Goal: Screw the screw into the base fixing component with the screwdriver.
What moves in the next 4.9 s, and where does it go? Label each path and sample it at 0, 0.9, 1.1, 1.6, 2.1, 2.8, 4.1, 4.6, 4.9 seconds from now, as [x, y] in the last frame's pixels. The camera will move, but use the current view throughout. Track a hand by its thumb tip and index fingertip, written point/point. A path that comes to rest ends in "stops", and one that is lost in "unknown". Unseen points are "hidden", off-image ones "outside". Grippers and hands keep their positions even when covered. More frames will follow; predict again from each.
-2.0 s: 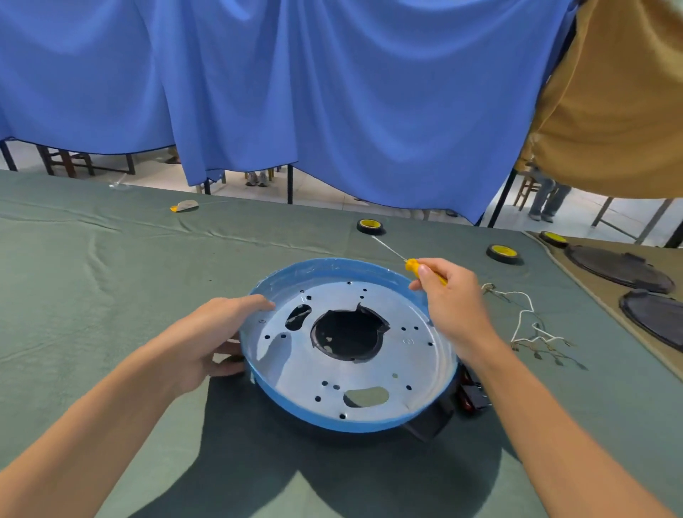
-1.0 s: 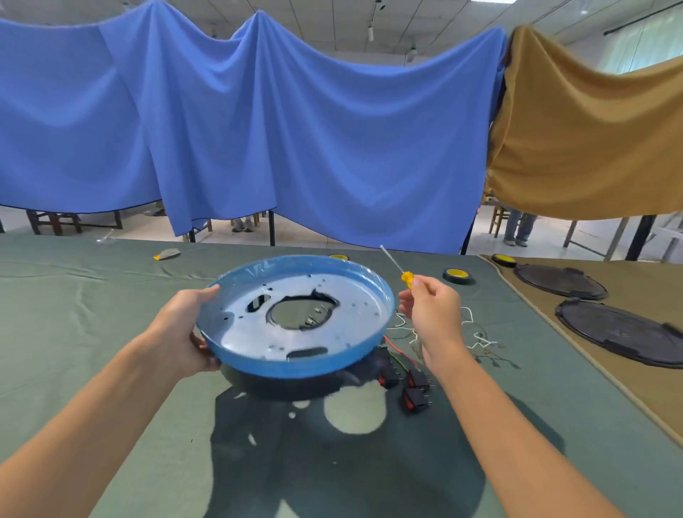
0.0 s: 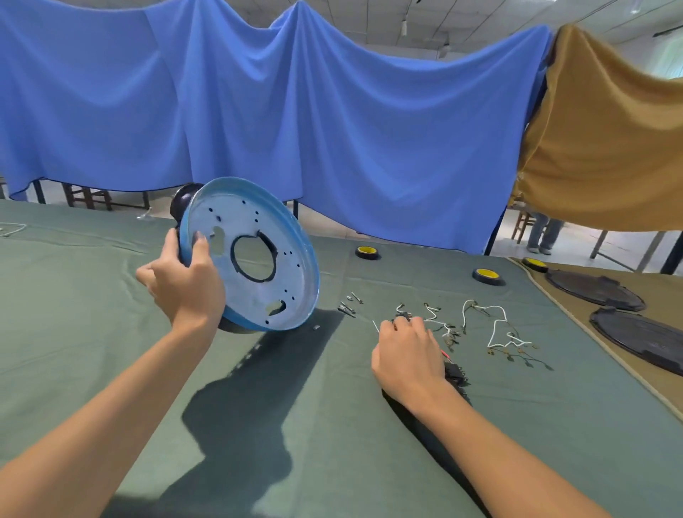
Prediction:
round blue and black appliance base: [249, 256] [264, 234] [260, 254] [265, 284] [259, 283] [255, 291] [264, 292] [262, 285] [262, 285]
yellow-handled screwdriver: [411, 318] [390, 341] stops
left hand: [195, 236]/[182, 227] [251, 257]/[261, 220] [248, 279]/[267, 241] [296, 317]/[300, 289] [284, 304]/[291, 294] [308, 280]/[298, 290] [310, 297]/[297, 298] [309, 287]/[287, 294] [304, 289]/[283, 298]
right hand: [383, 341]/[385, 335] [319, 328]/[318, 329] [326, 330]/[316, 325] [348, 325]/[343, 325] [360, 322]/[355, 311] [349, 317]/[343, 312] [346, 304]/[344, 309] [321, 278]/[308, 277] [310, 281]/[303, 278]

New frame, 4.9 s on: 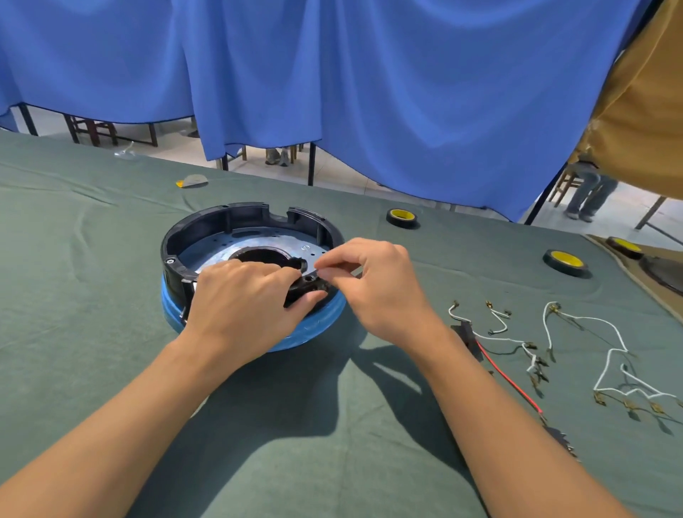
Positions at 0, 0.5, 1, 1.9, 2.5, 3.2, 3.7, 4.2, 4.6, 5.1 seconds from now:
round blue and black appliance base: [252, 272] [248, 269] [250, 270] [250, 270] [253, 273] [263, 264] stops
small silver screw: hidden hidden hidden hidden hidden hidden [379, 304] [388, 290] [396, 279] [405, 265]
tiny metal nut: [315, 272] [305, 274] [302, 273] hidden hidden hidden [382, 288] hidden hidden hidden
left hand: [317, 284]/[285, 291] [313, 282]/[288, 292] [310, 284]/[289, 292] [320, 293]/[296, 279] [313, 301]/[295, 286] [330, 320]/[302, 256] [314, 311]/[298, 255] [315, 313]/[299, 256] stops
right hand: [327, 269]/[315, 265] [314, 272]/[307, 272] [313, 276]/[302, 276] [348, 263]/[322, 253] [352, 274]/[345, 278] [368, 260]/[358, 273] [385, 280]/[384, 285] [381, 308]/[380, 301] [382, 298]/[386, 297] [410, 265]/[409, 259]

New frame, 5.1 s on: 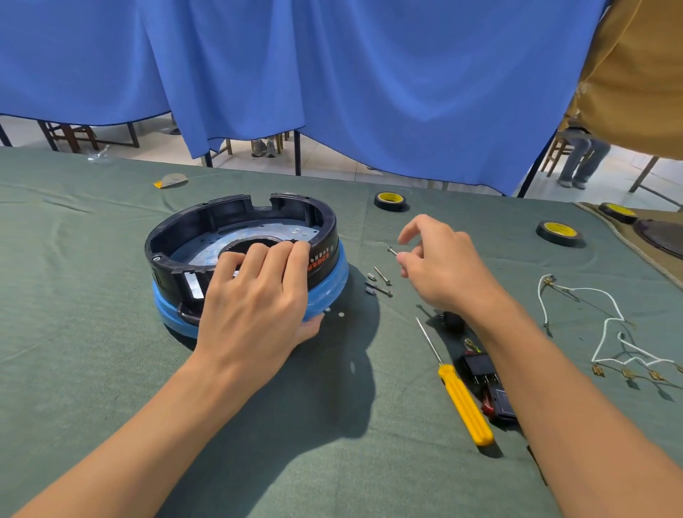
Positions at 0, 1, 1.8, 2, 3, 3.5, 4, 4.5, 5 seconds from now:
round blue and black appliance base: [245, 264] [223, 175] [328, 369] [325, 367] [350, 383] [349, 385] stops
small silver screw: [393, 252] [418, 178] [405, 171] [374, 188] [258, 281] [258, 286] stops
left hand: [303, 309]/[283, 257] [210, 13]/[168, 57] [215, 219]/[244, 269] [222, 242]/[243, 292] [255, 264]/[274, 318] [248, 262]/[278, 317] [261, 293]/[267, 323] [260, 296]/[262, 321] [256, 295]/[261, 324]
right hand: [399, 251]/[397, 245] [417, 181]/[401, 163] [403, 174]/[388, 157] [373, 190]/[359, 175] [273, 268]/[257, 281] [268, 267]/[257, 277] [270, 277]/[264, 280] [267, 278]/[260, 285] [256, 270]/[264, 276]

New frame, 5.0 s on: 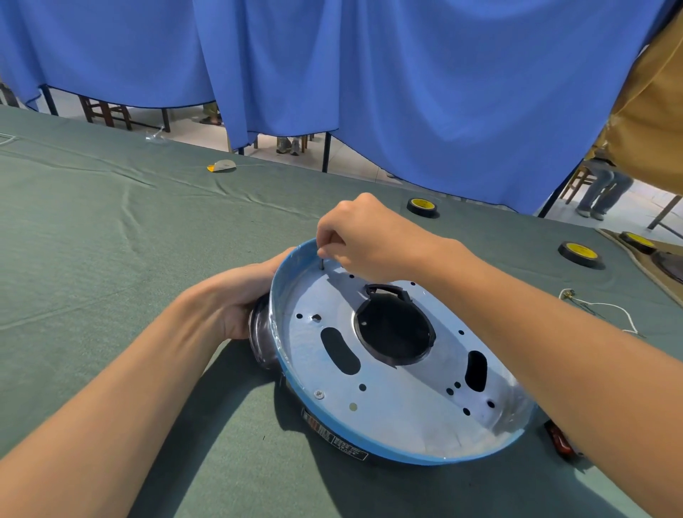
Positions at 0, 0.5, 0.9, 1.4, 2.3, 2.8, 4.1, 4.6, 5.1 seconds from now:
left hand: [323, 268]/[323, 293] [322, 281]/[320, 299] [322, 279]/[321, 301] [322, 284]/[321, 302] [315, 287]/[318, 302] [316, 287]/[317, 302] [298, 296]/[293, 309] [312, 297]/[310, 304] [310, 295]/[306, 302]
right hand: [320, 247]/[324, 255] [324, 254]/[324, 261] [314, 257]/[341, 267] [314, 257]/[324, 263] [318, 256]/[323, 268] [315, 249]/[330, 263] [316, 255]/[322, 245] [315, 269]/[333, 267] [318, 271]/[331, 271]

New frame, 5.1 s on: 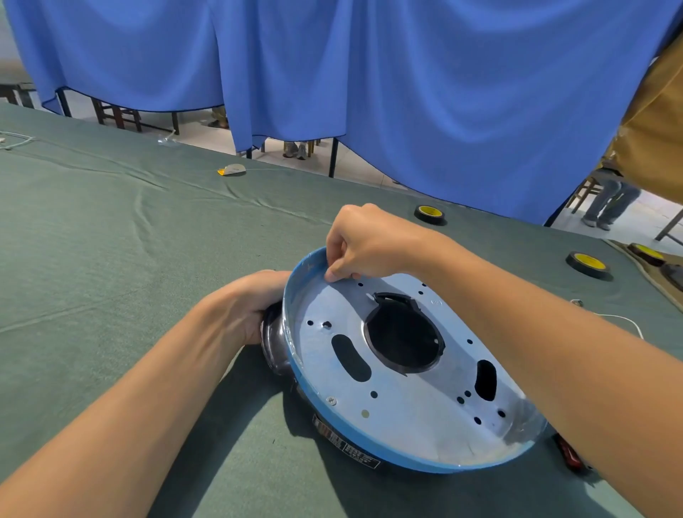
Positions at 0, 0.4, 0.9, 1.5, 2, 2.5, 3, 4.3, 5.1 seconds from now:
round blue and black appliance base: [406, 361] [410, 363] [409, 363] [408, 363] [443, 419] [464, 487] [497, 500] [461, 429] [431, 357]
left hand: [320, 300]/[316, 307] [324, 293]/[333, 309] [315, 294]/[323, 309] [319, 288]/[331, 300] [326, 346]/[335, 361] [384, 426]/[404, 455] [408, 439]/[448, 461] [362, 312]/[380, 380] [356, 272]/[349, 320]
right hand: [329, 277]/[342, 277] [329, 268]/[335, 271] [332, 268]/[335, 268] [296, 227]/[355, 274] [314, 338]/[354, 344] [399, 450]/outside [443, 466]/[500, 472] [361, 347]/[391, 403] [349, 265]/[377, 289]

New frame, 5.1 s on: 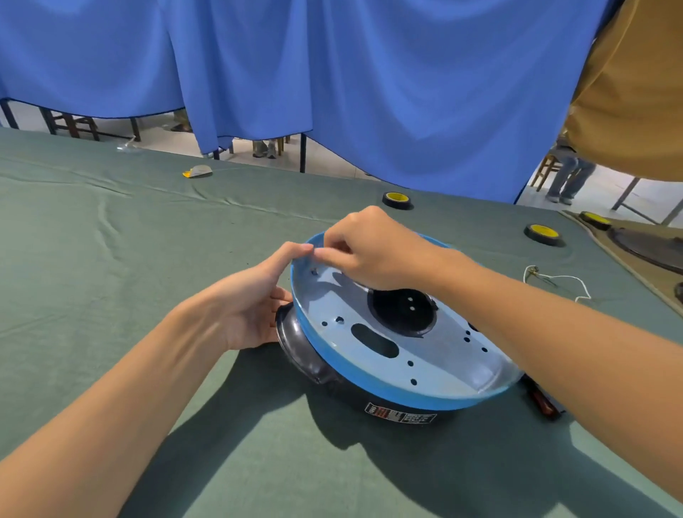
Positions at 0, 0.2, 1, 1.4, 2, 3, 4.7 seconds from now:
round blue and black appliance base: [398, 326] [383, 319] [357, 320] [384, 338] [382, 350] [384, 359] hidden
yellow-handled screwdriver: hidden [512, 350] [488, 302] [451, 238] [379, 242] [301, 249] [273, 258]
small silver screw: [315, 271] [297, 274] [266, 285] [281, 303] [278, 324] stops
left hand: [322, 255]/[322, 303] [299, 258]/[305, 296] [268, 279]/[272, 315] [296, 277]/[287, 340] [290, 305]/[266, 339] [303, 251]/[310, 263] unknown
right hand: [315, 249]/[342, 268] [403, 224]/[407, 241] [480, 292]/[516, 313] [450, 226]/[459, 237] [384, 219]/[389, 229] [292, 190]/[315, 220] [250, 221]/[250, 214]

